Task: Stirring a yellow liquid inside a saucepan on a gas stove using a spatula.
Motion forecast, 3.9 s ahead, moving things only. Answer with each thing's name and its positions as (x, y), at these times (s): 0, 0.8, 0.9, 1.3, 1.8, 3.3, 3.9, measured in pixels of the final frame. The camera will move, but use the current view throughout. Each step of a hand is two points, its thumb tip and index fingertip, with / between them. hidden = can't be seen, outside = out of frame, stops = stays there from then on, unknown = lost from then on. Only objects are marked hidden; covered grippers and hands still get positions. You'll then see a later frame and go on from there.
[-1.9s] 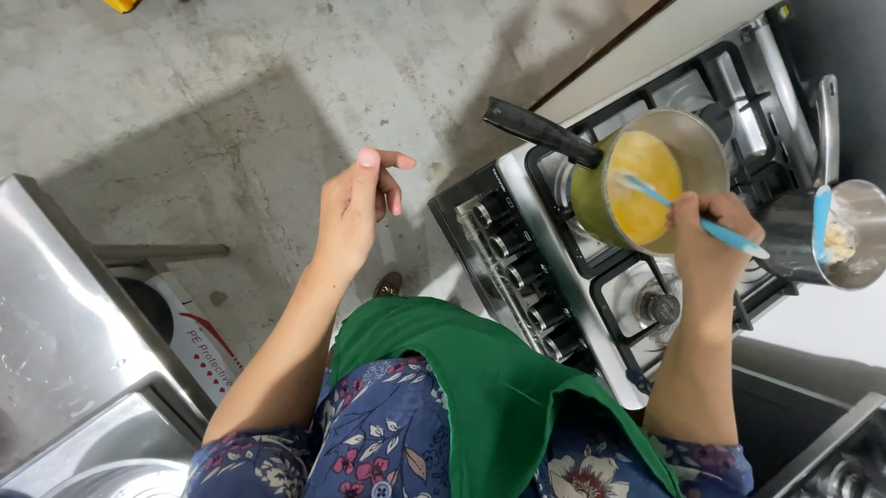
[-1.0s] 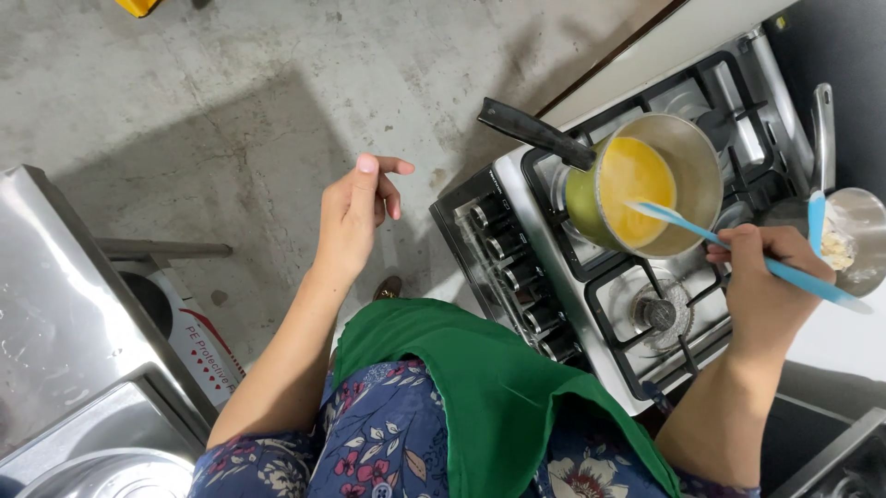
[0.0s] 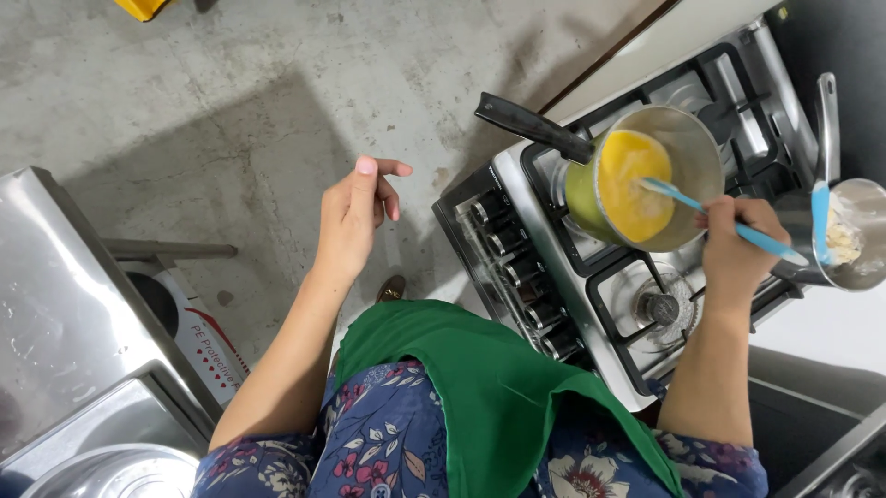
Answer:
blue silicone spatula: (721, 220) (700, 186) (695, 192) (717, 221) (721, 264) (709, 207) (693, 196)
left hand: (366, 159)/(409, 190) (362, 160)/(405, 198) (363, 160)/(404, 197) (375, 155)/(415, 188) (363, 153)/(406, 173) (340, 160)/(387, 178) (338, 160)/(385, 177)
right hand: (725, 199)/(706, 208) (702, 168)/(686, 177) (695, 171)/(678, 181) (711, 203)/(694, 211) (711, 244)/(703, 254) (718, 186)/(696, 196) (698, 178)/(680, 200)

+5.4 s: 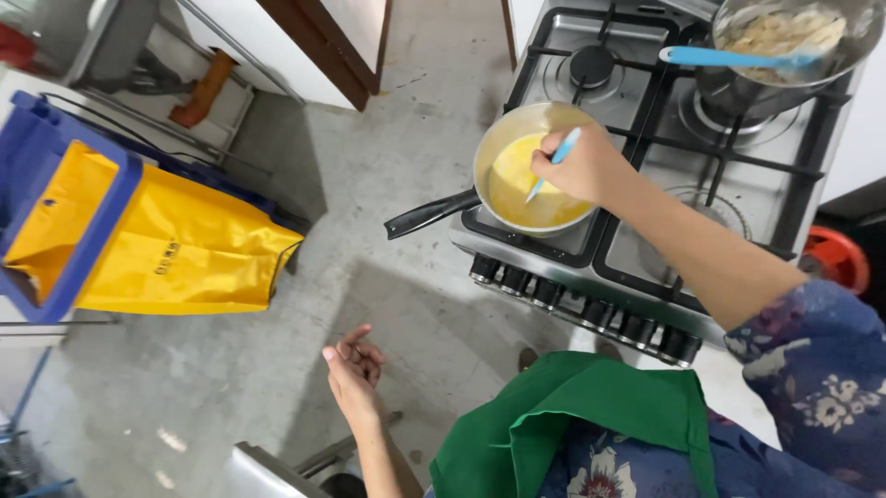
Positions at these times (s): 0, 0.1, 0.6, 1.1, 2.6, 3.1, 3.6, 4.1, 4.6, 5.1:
blue silicone spatula: (552, 166) (537, 159) (549, 119) (595, 164) (586, 171) (593, 141) (643, 165) (616, 185) (604, 171) (589, 164)
left hand: (324, 351)/(369, 326) (320, 354)/(365, 329) (324, 356)/(367, 333) (338, 350)/(382, 328) (470, 211)/(447, 200) (473, 210)/(442, 206) (477, 207)/(444, 203) (458, 212)/(430, 193) (375, 318)/(374, 309) (384, 337)/(384, 329)
right hand: (538, 156)/(564, 169) (522, 152)/(543, 169) (539, 111)/(562, 125) (580, 164)/(602, 176) (565, 162)/(581, 184) (579, 130)/(588, 146) (626, 157)/(638, 171) (612, 163)/(612, 176) (604, 153)/(607, 176) (579, 147)/(599, 172)

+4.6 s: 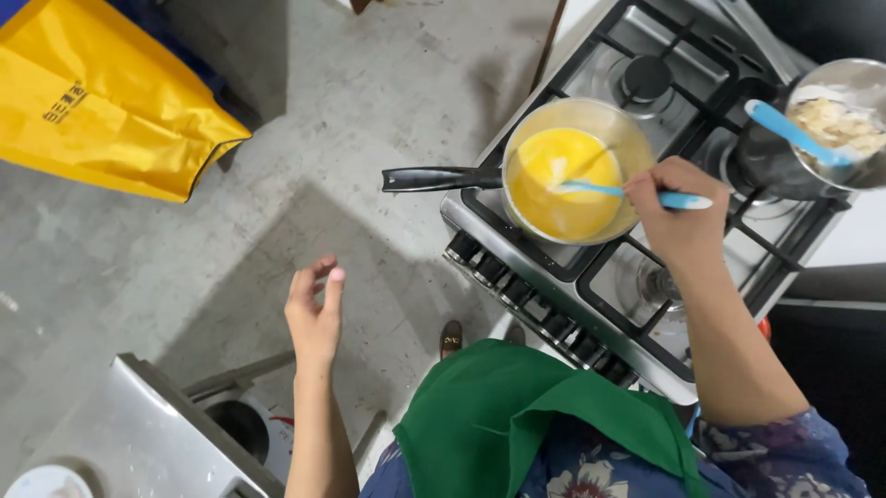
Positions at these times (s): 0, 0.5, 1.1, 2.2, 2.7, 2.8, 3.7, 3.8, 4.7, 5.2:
blue silicone spatula: (631, 194) (621, 181) (638, 183) (634, 198) (632, 159) (643, 159) (658, 223) (645, 206) (633, 155) (676, 173)
left hand: (337, 272)/(337, 260) (342, 297)/(344, 286) (347, 271)/(355, 263) (361, 239)/(373, 237) (346, 248)/(360, 246) (345, 246)/(360, 245) (359, 236)/(374, 236) (351, 237)/(367, 238) (337, 258)/(355, 260) (345, 251)/(360, 243)
right hand: (639, 175)/(632, 200) (618, 160)/(627, 193) (642, 165)/(645, 192) (639, 177)/(640, 214) (635, 147)/(643, 170) (650, 145)/(653, 171) (661, 204)/(666, 231) (649, 187)/(650, 219) (637, 138)/(638, 166) (702, 145)/(696, 187)

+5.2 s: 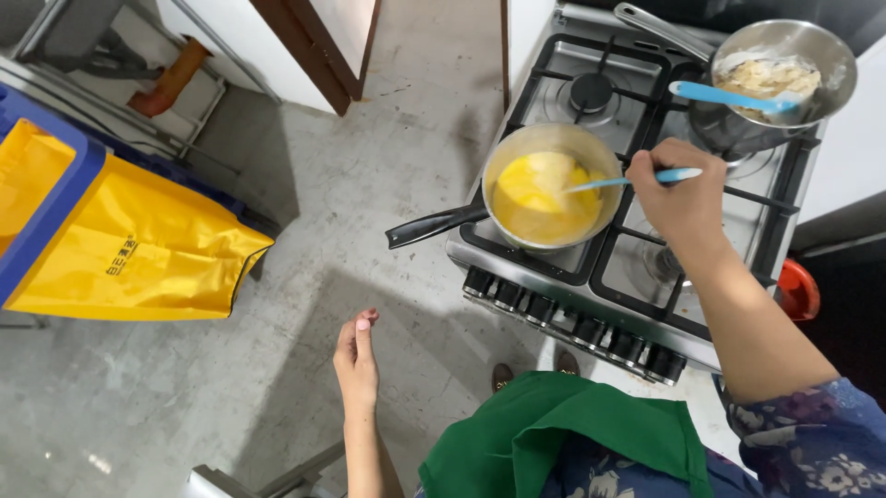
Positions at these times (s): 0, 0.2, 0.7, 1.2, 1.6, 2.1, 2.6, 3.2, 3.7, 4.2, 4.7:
blue silicone spatula: (630, 181) (630, 193) (584, 212) (599, 179) (615, 221) (610, 179) (617, 222) (628, 194) (599, 189) (611, 223) (607, 205)
left hand: (362, 323)/(375, 313) (364, 318)/(377, 310) (363, 314)/(379, 313) (358, 317)/(374, 316) (377, 289)/(378, 281) (460, 222)/(449, 196) (459, 222)/(455, 206) (460, 221)/(456, 205) (457, 222)/(454, 206) (346, 298)/(341, 286) (327, 359)/(359, 358)
right hand: (643, 153)/(651, 189) (641, 168)/(658, 201) (588, 192)/(602, 218) (602, 162)/(610, 186) (615, 200)/(625, 226) (614, 165)/(623, 185) (622, 202)/(627, 224) (630, 176)/(634, 195) (600, 177)/(609, 197) (612, 207)/(623, 230) (607, 195)/(613, 214)

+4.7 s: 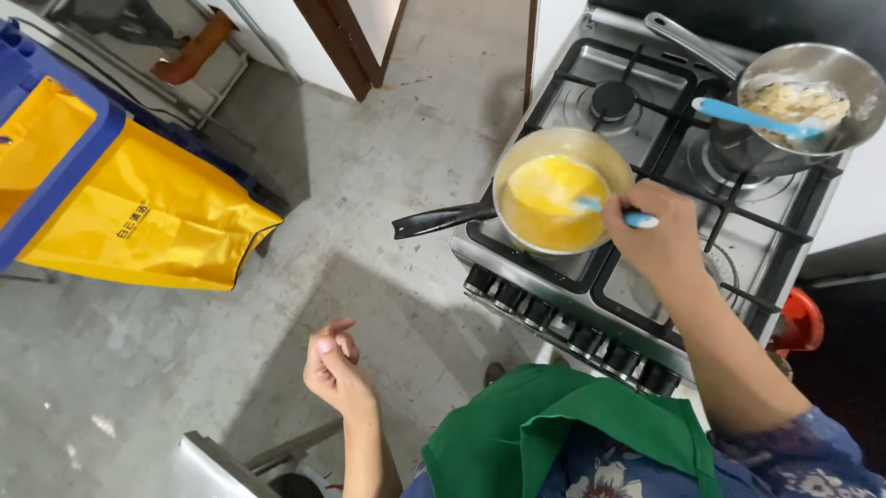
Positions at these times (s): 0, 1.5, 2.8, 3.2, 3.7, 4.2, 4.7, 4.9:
blue silicone spatula: (613, 212) (593, 241) (566, 220) (590, 239) (594, 218) (589, 223) (589, 239) (587, 220)
left hand: (323, 341)/(354, 343) (263, 346)/(307, 333) (272, 338)/(316, 326) (273, 341)/(316, 325) (275, 338)/(317, 324) (305, 314)/(344, 307) (391, 268)/(386, 260) (427, 255)/(406, 226)
right hand: (614, 201)/(618, 222) (582, 234)/(598, 257) (556, 215)/(567, 236) (583, 224)/(600, 249) (587, 207)/(596, 231) (580, 218)/(583, 233) (588, 226)/(595, 237) (583, 219)/(587, 220)

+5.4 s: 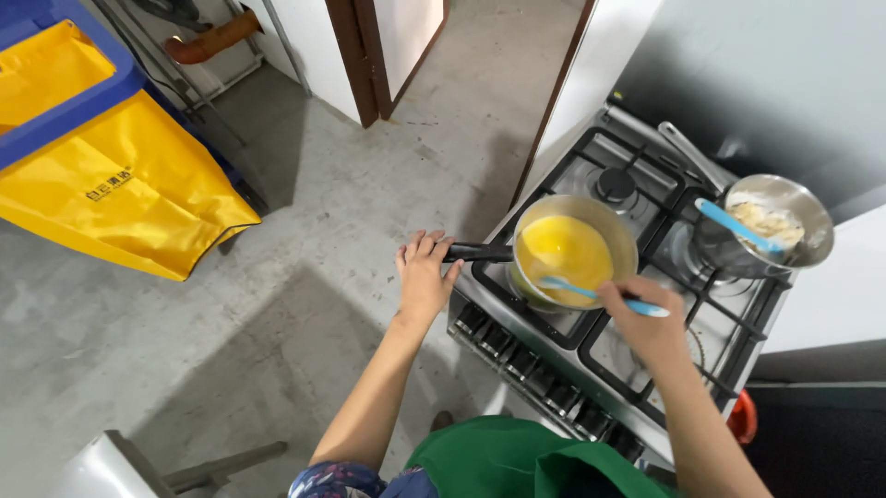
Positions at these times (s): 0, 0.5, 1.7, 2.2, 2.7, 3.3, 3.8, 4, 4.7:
blue silicone spatula: (604, 296) (617, 299) (630, 287) (659, 299) (667, 320) (649, 315) (628, 275) (633, 273) (647, 293)
left hand: (460, 264)/(453, 242) (463, 261)/(457, 239) (421, 317)/(416, 298) (407, 322)/(406, 303) (406, 322)/(405, 303) (405, 325)/(403, 305) (404, 324)/(400, 306) (412, 327)/(406, 307) (446, 374)/(435, 354)
right hand: (602, 285)/(607, 293) (620, 289)/(623, 303) (636, 272)/(630, 279) (670, 284)/(671, 291) (674, 307)/(676, 314) (654, 304)/(657, 310) (633, 269)/(631, 277) (634, 267)/(639, 273) (649, 280)/(659, 298)

